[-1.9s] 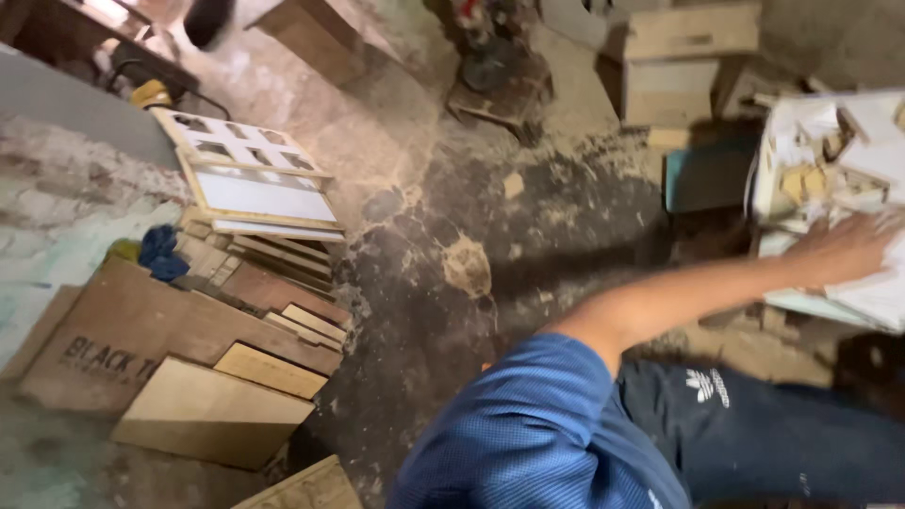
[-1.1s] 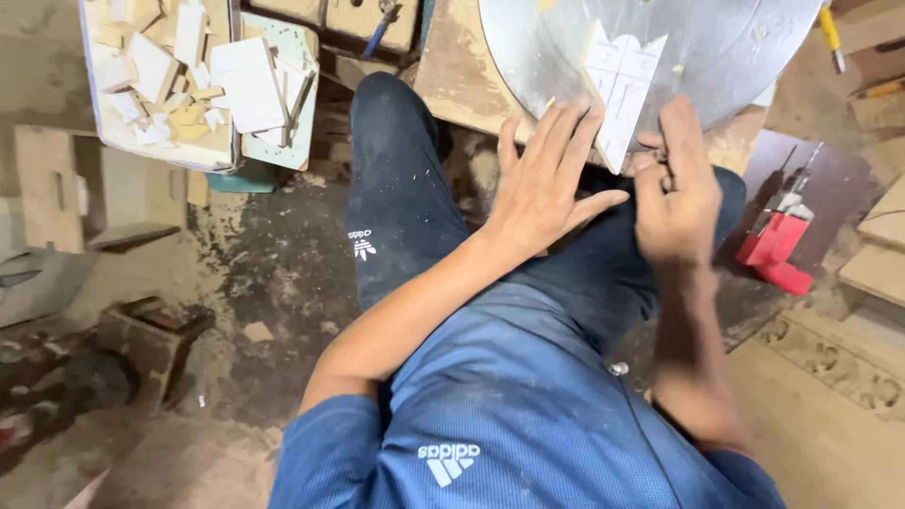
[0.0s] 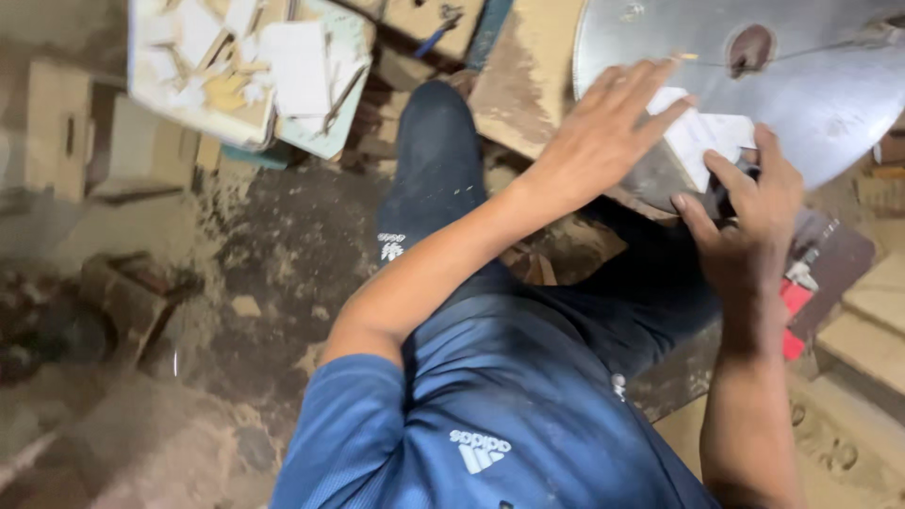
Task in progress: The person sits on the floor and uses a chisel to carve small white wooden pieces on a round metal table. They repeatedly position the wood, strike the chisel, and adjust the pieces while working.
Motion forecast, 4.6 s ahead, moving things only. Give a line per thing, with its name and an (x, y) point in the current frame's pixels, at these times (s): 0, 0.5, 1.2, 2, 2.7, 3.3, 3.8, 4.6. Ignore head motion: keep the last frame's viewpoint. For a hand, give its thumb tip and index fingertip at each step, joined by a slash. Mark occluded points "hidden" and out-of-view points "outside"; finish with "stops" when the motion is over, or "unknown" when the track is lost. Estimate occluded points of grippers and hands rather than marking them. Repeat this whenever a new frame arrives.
white wooden piece with blue pen lines: (703, 141) (713, 118) (721, 102) (719, 97) (715, 92) (715, 88) (715, 83) (719, 79)
left hand: (644, 142)/(687, 95) (670, 126)/(710, 59) (678, 104)/(718, 43) (678, 96)/(717, 36) (674, 91)/(721, 28) (676, 86)/(721, 22) stops
right hand: (676, 206)/(710, 164) (679, 180)/(730, 133) (687, 163)/(749, 117) (688, 158)/(747, 110) (690, 144)/(753, 101) (688, 144)/(749, 98) stops

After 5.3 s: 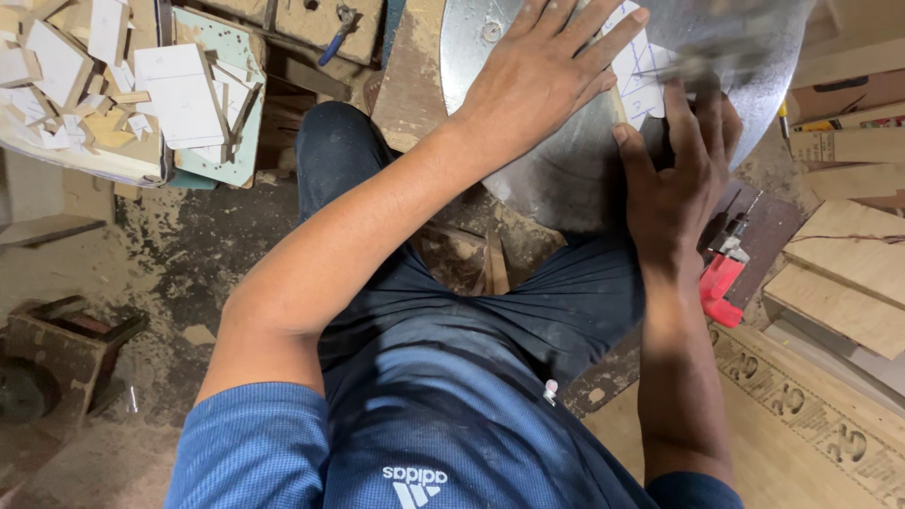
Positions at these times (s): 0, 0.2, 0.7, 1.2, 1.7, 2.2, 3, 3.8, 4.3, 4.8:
white wooden piece with blue pen lines: (641, 78) (643, 77) (642, 65) (653, 65) (683, 100) (648, 107) (591, 119) (594, 85) (595, 81) (595, 76)
small pointed white wood offcut: hidden hidden hidden hidden (536, 53) (155, 69) hidden hidden hidden hidden
left hand: (608, 80)/(638, 9) (607, 80)/(637, 9) (612, 75)/(643, 0) (621, 69)/outside (513, 72)/(512, 11) (155, 57)/(146, 70) (544, 134)/(588, 87) (573, 134)/(601, 41) (571, 126)/(599, 32) (572, 123)/(600, 26)
right hand: (622, 138)/(670, 91) (620, 136)/(671, 88) (626, 131)/(674, 85) (633, 126)/(681, 80) (658, 169)/(706, 122) (664, 149)/(666, 143) (575, 161)/(595, 136) (608, 128)/(621, 90) (621, 116)/(626, 79) (620, 104)/(622, 71)

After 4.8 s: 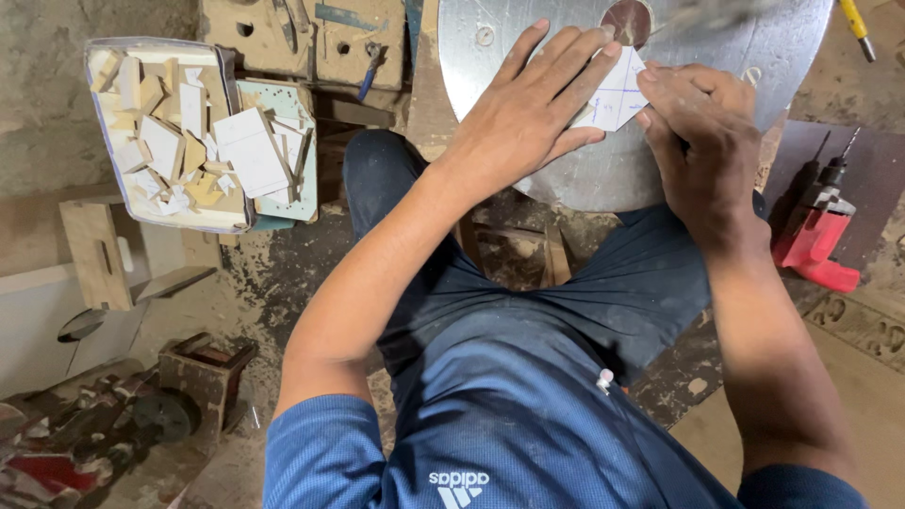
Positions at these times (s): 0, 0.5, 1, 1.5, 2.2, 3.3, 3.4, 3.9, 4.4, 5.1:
white wooden piece with blue pen lines: (617, 92) (615, 86) (611, 85) (610, 82) (609, 84) (608, 72) (610, 73) (613, 72) (614, 68) (609, 59)
left hand: (602, 141)/(613, 43) (600, 137)/(610, 39) (599, 129)/(610, 34) (590, 127)/(609, 35) (592, 126)/(611, 33) (590, 120)/(611, 22) (590, 121)/(613, 23) (595, 120)/(617, 24) (594, 117)/(615, 19) (592, 114)/(625, 27)
right hand: (649, 115)/(644, 84) (646, 111)/(643, 79) (647, 111)/(643, 76) (643, 111)/(639, 80) (645, 110)/(641, 82) (645, 102)/(641, 73) (645, 104)/(644, 76) (642, 97)/(643, 75) (648, 100)/(647, 74) (647, 97)/(649, 64)

